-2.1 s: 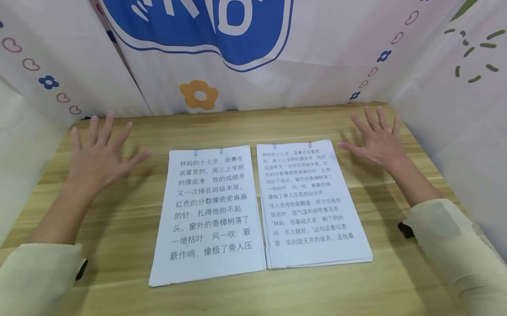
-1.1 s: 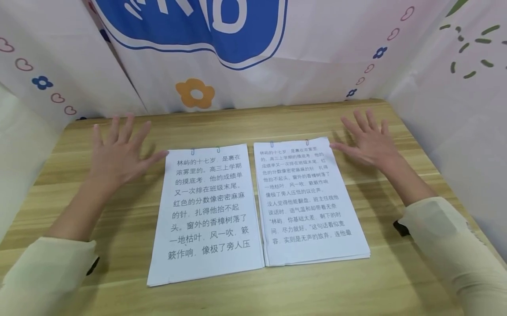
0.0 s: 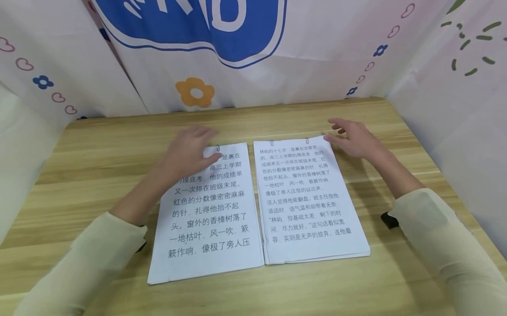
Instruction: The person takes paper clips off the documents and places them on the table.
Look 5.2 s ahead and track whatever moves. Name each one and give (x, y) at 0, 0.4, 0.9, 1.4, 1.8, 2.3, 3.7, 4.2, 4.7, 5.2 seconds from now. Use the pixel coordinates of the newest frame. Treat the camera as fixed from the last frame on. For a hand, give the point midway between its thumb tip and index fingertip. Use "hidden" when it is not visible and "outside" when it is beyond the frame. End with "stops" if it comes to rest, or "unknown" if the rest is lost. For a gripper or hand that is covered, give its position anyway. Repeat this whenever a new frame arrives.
left hand: (214, 143) (227, 144) (221, 145) (225, 146) (234, 148) (248, 147) (275, 134) (274, 134) (277, 134) (279, 133)
right hand: (319, 129) (316, 134) (315, 138) (314, 142) (316, 142) (319, 139) (323, 135) (324, 133) stops

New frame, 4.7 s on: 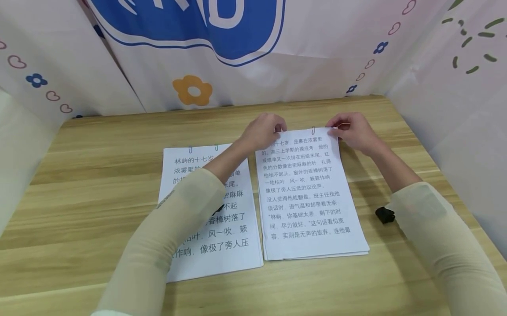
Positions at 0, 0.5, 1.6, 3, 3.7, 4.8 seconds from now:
left hand: (275, 133) (278, 132) (305, 128) (308, 129) stops

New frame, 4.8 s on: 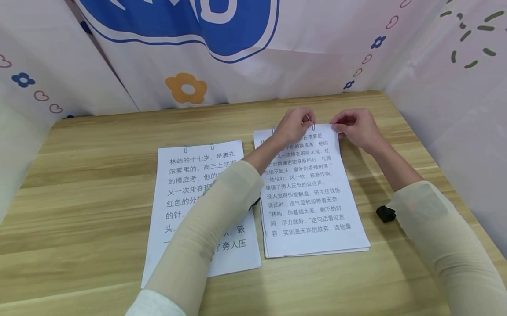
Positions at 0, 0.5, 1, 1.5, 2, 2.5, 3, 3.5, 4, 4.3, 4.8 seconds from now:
red paper clip: (313, 126) (314, 126) (314, 126) (313, 125) (313, 124) (312, 122) (313, 122) (313, 122) (314, 121) (311, 119) (306, 119)
left hand: (306, 124) (306, 124) (306, 124) (306, 122) (306, 121) (305, 120) (305, 120) (305, 120) (305, 117) (303, 116) (297, 116)

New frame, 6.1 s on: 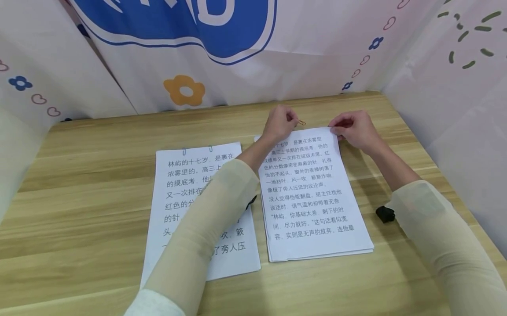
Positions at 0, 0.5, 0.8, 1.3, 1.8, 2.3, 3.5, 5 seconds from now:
left hand: (290, 122) (292, 123) (292, 123) (288, 124) (288, 126) (291, 128) (279, 126) (265, 132)

